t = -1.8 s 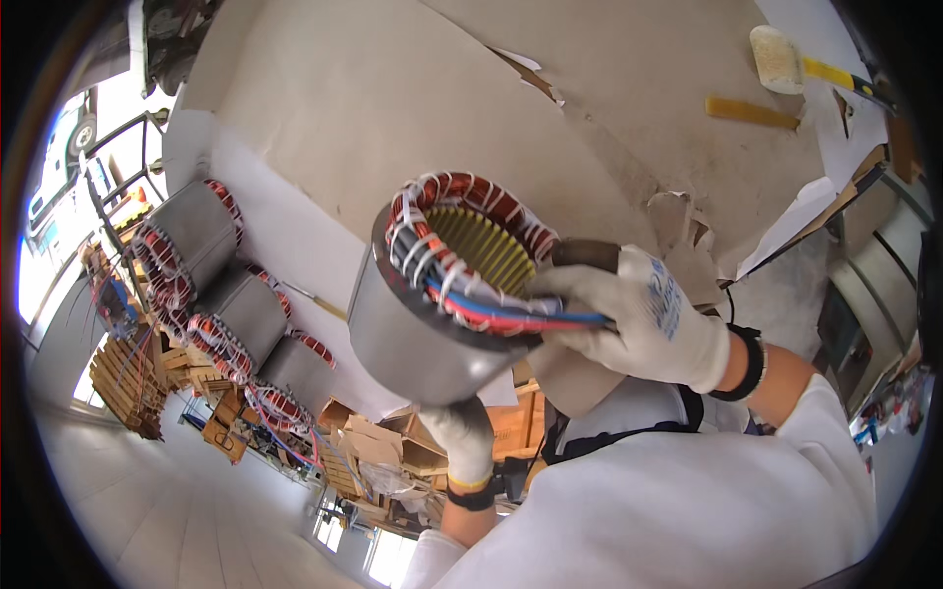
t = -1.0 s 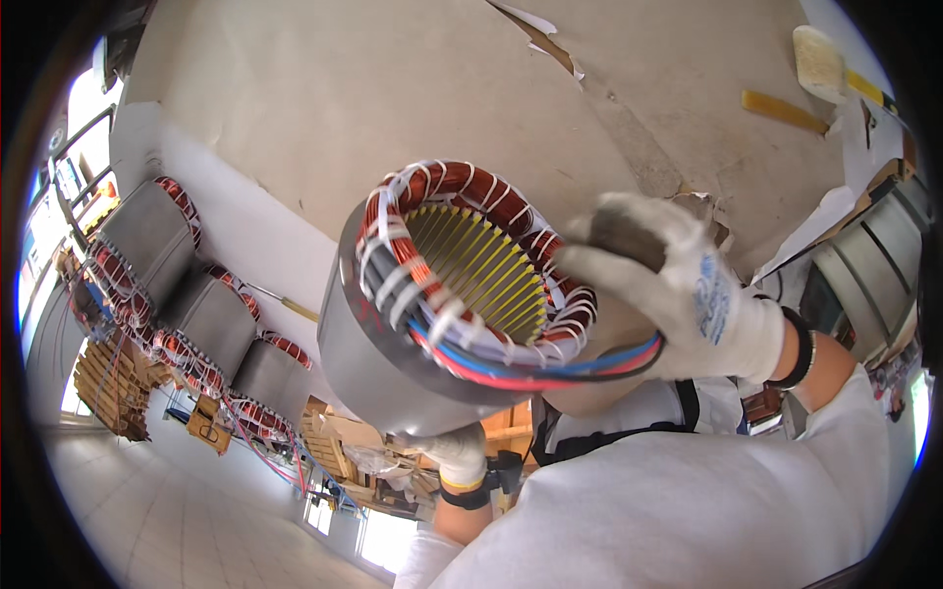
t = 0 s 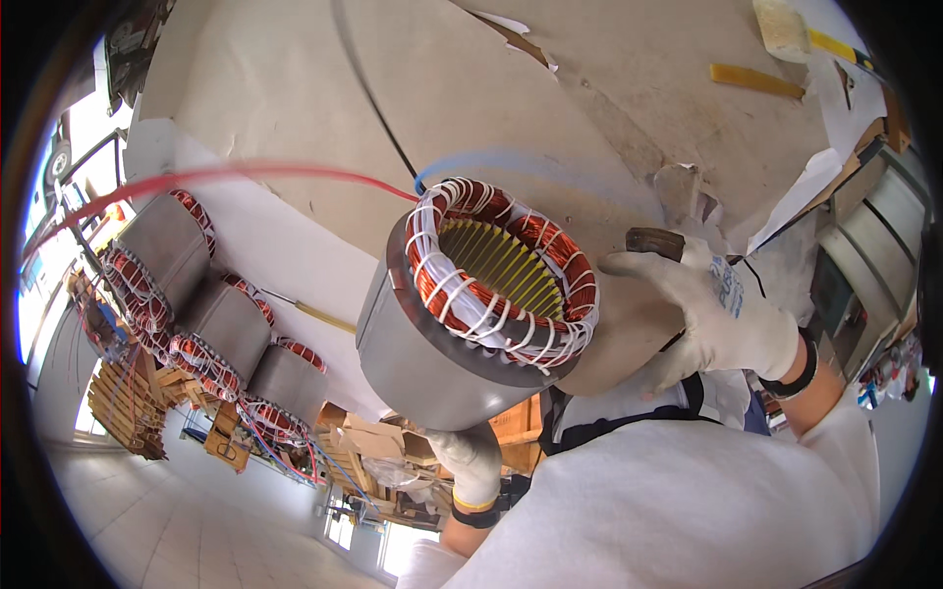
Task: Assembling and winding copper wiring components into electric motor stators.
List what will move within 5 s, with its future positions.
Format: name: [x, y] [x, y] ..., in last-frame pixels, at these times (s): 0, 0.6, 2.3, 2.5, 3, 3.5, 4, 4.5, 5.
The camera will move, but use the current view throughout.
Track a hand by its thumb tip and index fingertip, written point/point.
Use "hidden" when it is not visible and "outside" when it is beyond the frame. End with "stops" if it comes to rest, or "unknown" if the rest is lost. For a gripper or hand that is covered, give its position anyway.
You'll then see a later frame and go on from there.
steel stator with copper windings: [474, 305] [490, 319] [372, 256] [406, 345] [496, 345] [511, 340] [447, 283] [363, 239] [249, 152]
left hand: [422, 429]/[430, 372] [439, 426]/[443, 389] [340, 375]/[343, 317] [381, 411]/[386, 339] [394, 314]/[395, 243] [403, 394]/[424, 377] [389, 420]/[401, 368] [485, 344]/[338, 323] [320, 211]/[187, 210]
right hand: [641, 383]/[624, 261] [544, 381]/[557, 337] [621, 245]/[623, 197] [417, 283]/[429, 216] [423, 273]/[444, 215] [618, 385]/[612, 335] [582, 341]/[572, 293] [625, 315]/[615, 272] [662, 307]/[649, 264]

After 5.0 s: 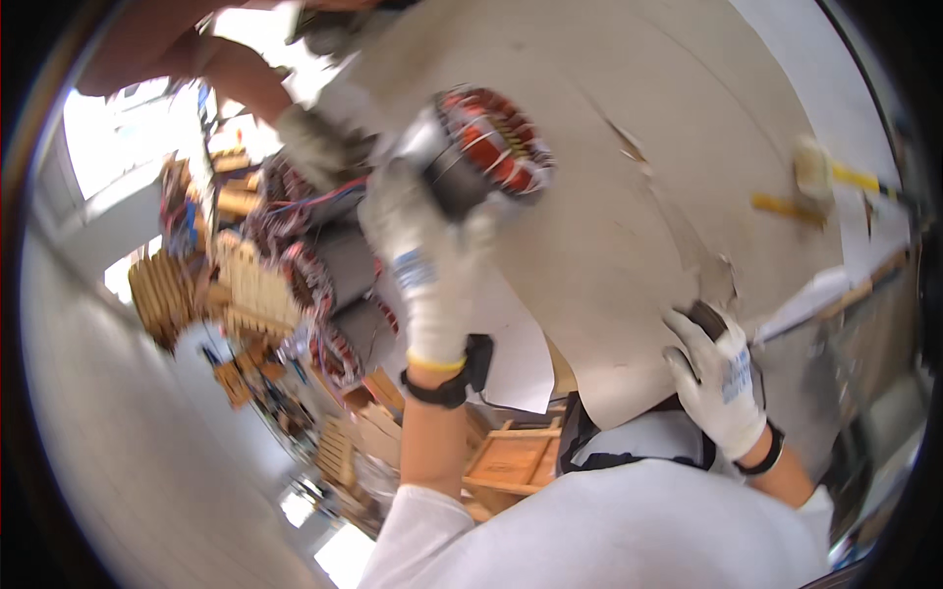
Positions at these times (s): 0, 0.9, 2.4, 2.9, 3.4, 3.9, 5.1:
steel stator with copper windings: [469, 152] [460, 88] [460, 88] [460, 88] hidden hidden hidden
steel stator with copper windings: [354, 342] [354, 342] [427, 343] [466, 350] [498, 352] [508, 348] [446, 385]
left hand: [496, 207]/[405, 160] [337, 372]/[325, 362] [364, 339]/[396, 351] [421, 408]/[428, 391] [476, 443]/[465, 394] [390, 401]/[394, 386] [387, 424]/[409, 399]
right hand: [678, 354]/[676, 318] [456, 313]/[446, 293] [436, 383]/[453, 358] [472, 318]/[494, 294] [500, 395]/[501, 349] [601, 399]/[601, 372] [466, 405]/[496, 367]

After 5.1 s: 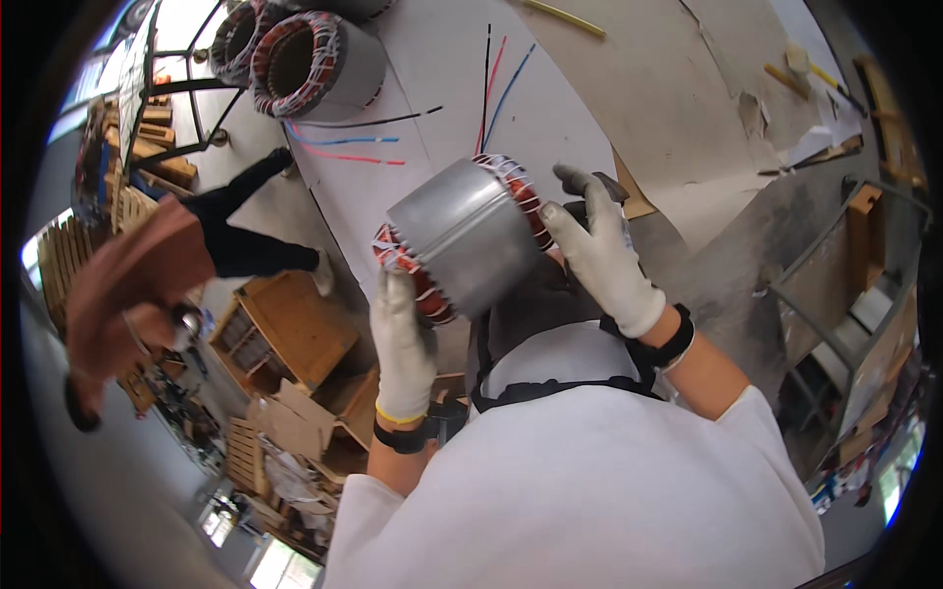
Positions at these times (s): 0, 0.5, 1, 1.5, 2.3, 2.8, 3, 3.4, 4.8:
steel stator with copper windings: [463, 239] [417, 238] [407, 224] [415, 208] [438, 185] [418, 161] [421, 147] [452, 198] [454, 237]
left hand: [386, 276]/[418, 242] [332, 253]/[360, 234] [315, 229]/[345, 219] [338, 238]/[363, 218] [347, 215]/[365, 198] [348, 226]/[353, 197] [354, 205]/[351, 181] [364, 244]/[376, 211] [368, 267]/[389, 246]
right hand: [546, 208]/[561, 179] [488, 260]/[470, 246] [465, 228]/[463, 219] [473, 199]/[475, 188] [559, 213]/[551, 176] [558, 179]/[539, 148] [547, 177]/[533, 152] [578, 233]/[559, 204] [793, 92]/[785, 66]

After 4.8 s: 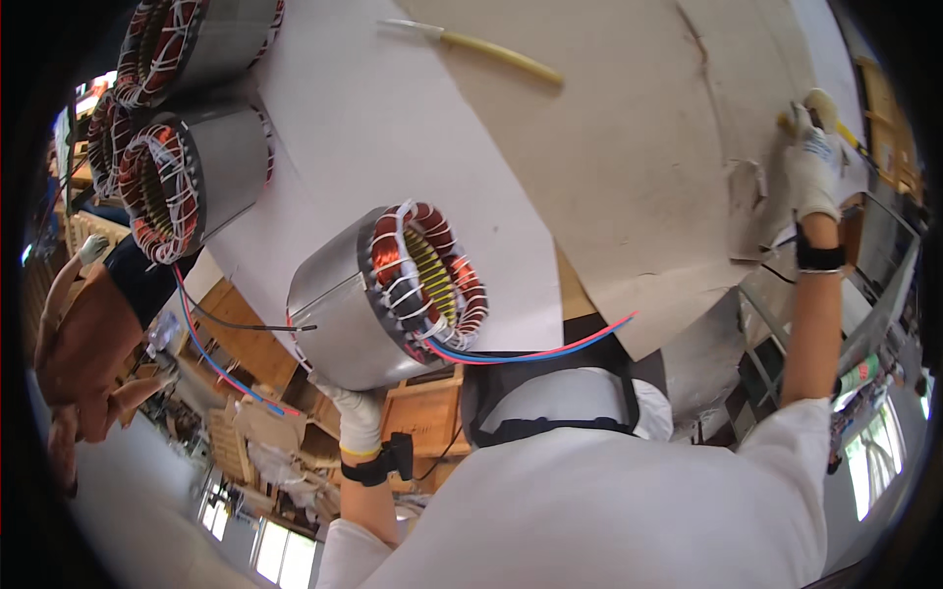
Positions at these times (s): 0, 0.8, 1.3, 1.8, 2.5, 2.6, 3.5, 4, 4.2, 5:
steel stator with copper windings: [386, 297] [378, 310] [376, 318] [372, 318] [373, 294] [366, 285] [384, 293] [393, 307] [391, 312] [388, 300]
flat yellow stick: [787, 125] [457, 255] [455, 256] [455, 252] [463, 237] [519, 154] [603, 114] stops
yellow-handled knife: [479, 47] [479, 47] [479, 47] [479, 47] [479, 47] [479, 47] [479, 47] [479, 47] [479, 47] [529, 262]
left hand: [303, 380]/[320, 330] [331, 398]/[303, 367] [322, 399]/[306, 365] [315, 398]/[305, 359] [282, 380]/[288, 339] [265, 363]/[279, 320] [326, 359]/[286, 333] [324, 381]/[309, 344] [328, 381]/[306, 343] [367, 359]/[305, 344]
right hand: [799, 137]/[796, 102] [524, 255]/[486, 249] [514, 267]/[491, 266] [510, 240]/[482, 240] [530, 235]/[502, 220] [588, 182]/[560, 151] [475, 348]/[465, 314] [735, 164]/[729, 144] [693, 136]/[687, 117] [604, 272]/[561, 252]

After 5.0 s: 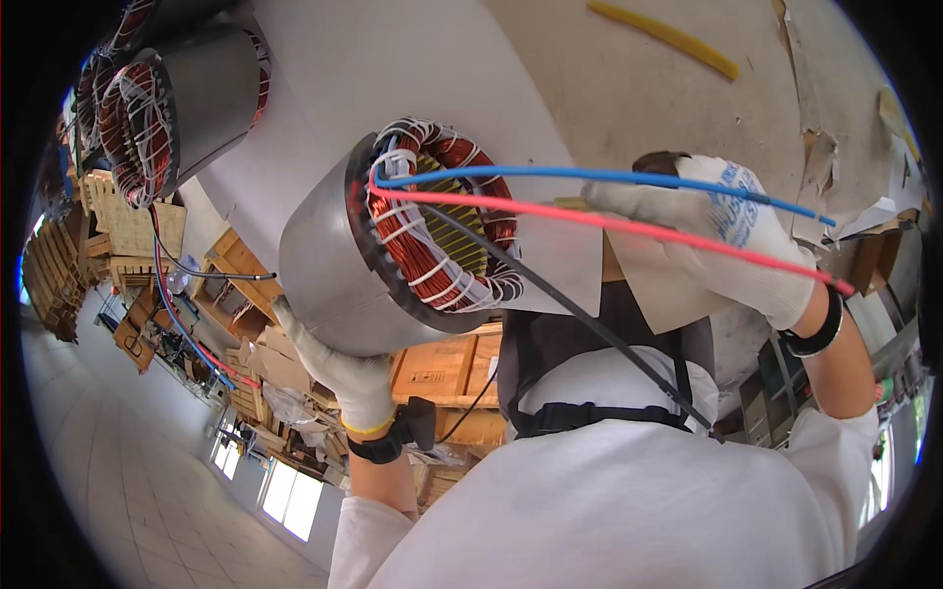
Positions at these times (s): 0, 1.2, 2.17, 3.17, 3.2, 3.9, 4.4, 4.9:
steel stator with copper windings: [398, 239] [399, 242] [405, 248] [428, 269] [426, 266] [373, 203] [403, 239] [372, 199]
yellow-handled knife: [575, 203] [556, 180] [562, 192] [677, 73] stops
left hand: [368, 307]/[297, 288] [348, 313]/[288, 291] [368, 314]/[290, 303] [311, 345]/[323, 295] [310, 342]/[323, 296] [307, 343]/[317, 265] [306, 336]/[327, 298] [324, 346]/[320, 275]
right hand: [664, 230]/[614, 198] [641, 210]/[596, 187] [636, 209]/[579, 183] [494, 345]/[502, 296] [496, 348]/[503, 296] [483, 271]/[481, 215] [489, 326]/[497, 278] [475, 272]/[474, 215]

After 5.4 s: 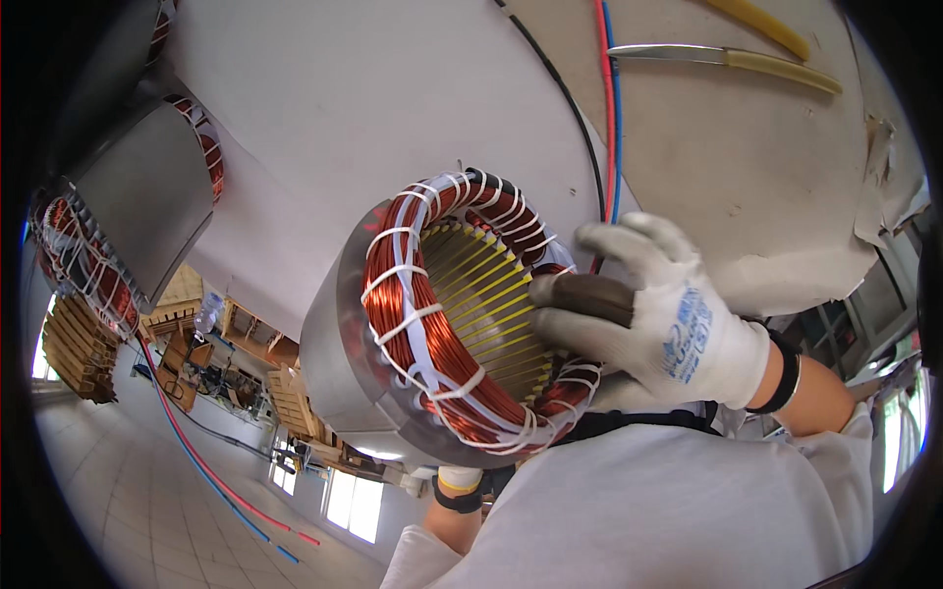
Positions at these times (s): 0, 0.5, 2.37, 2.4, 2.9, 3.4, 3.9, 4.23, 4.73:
steel stator with copper windings: [446, 318] [443, 317] [451, 257] [454, 293] [469, 305] [404, 245] [514, 309] [446, 262] [475, 264]
left hand: [405, 424]/[401, 361] [379, 455]/[374, 384] [240, 326]/[242, 248] [228, 299]/[219, 192] [357, 400]/[377, 344] [329, 424]/[327, 298] [333, 410]/[377, 323] [359, 413]/[371, 326] [321, 451]/[309, 368]
right hand: [583, 392]/[560, 320] [605, 340]/[581, 271] [596, 338]/[645, 254] [601, 320]/[658, 241] [665, 333]/[642, 257] [590, 321]/[577, 269] [617, 409]/[631, 351] [618, 345]/[626, 274] [766, 126]/[762, 60]

